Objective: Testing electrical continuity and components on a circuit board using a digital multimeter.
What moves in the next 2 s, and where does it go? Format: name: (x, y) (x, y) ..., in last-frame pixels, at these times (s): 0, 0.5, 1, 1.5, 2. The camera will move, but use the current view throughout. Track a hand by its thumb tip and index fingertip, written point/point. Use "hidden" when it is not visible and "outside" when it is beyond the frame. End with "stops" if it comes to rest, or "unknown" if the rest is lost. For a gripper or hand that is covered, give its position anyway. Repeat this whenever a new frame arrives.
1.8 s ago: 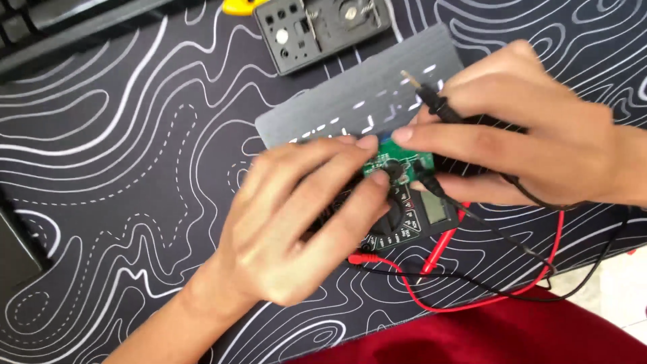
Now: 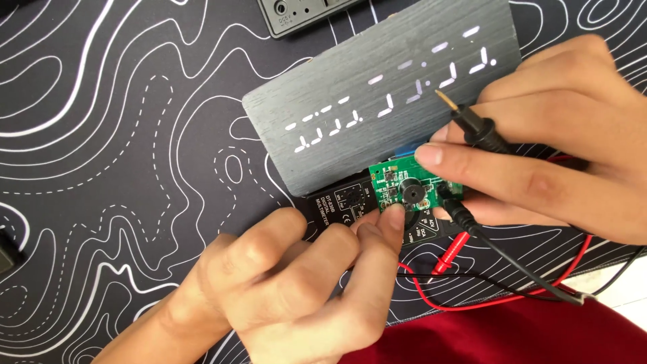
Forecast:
green circuit board: (409, 186) (407, 190) (408, 191) (411, 198) (424, 220)
black multimeter probe: hidden hidden (477, 141) (471, 158) (483, 190)
black power cable with barrel plug: hidden hidden (456, 214) (463, 220) (483, 242)
left hand: (399, 202)/(384, 246) (407, 214)/(390, 255) (410, 210)/(393, 245) (413, 217)/(390, 238) (382, 237)/(418, 235)

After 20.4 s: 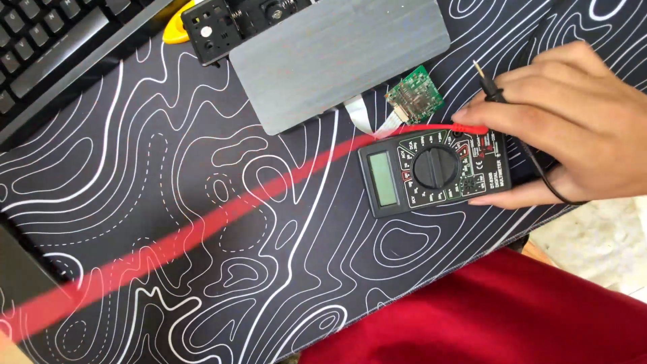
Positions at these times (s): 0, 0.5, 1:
green circuit board: (414, 96) (414, 96) (389, 110)
black multimeter probe: (495, 96) (477, 82) (482, 100)
black digital multimeter: (435, 169) (415, 163) (414, 174)
right hand: (468, 207)/(465, 115) (453, 201)/(446, 98) (424, 106)/(446, 98)

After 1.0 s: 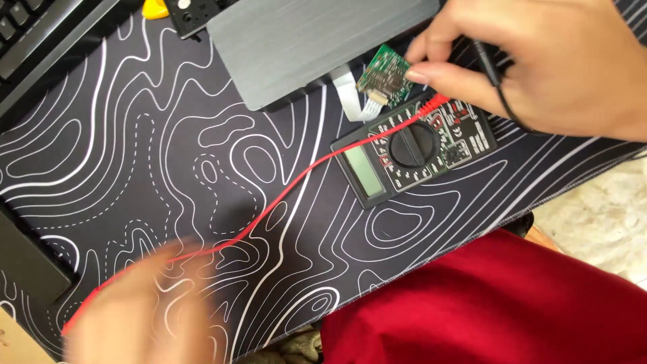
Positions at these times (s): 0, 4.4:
green circuit board: (386, 76) (465, 79)
black multimeter probe: (487, 63) (542, 38)
red multimeter probe with lead: (79, 315) (172, 202)
left hand: (141, 232)/(104, 229) (478, 110)/(434, 31)
right hand: (425, 72)/(449, 63) (488, 108)/(474, 99)

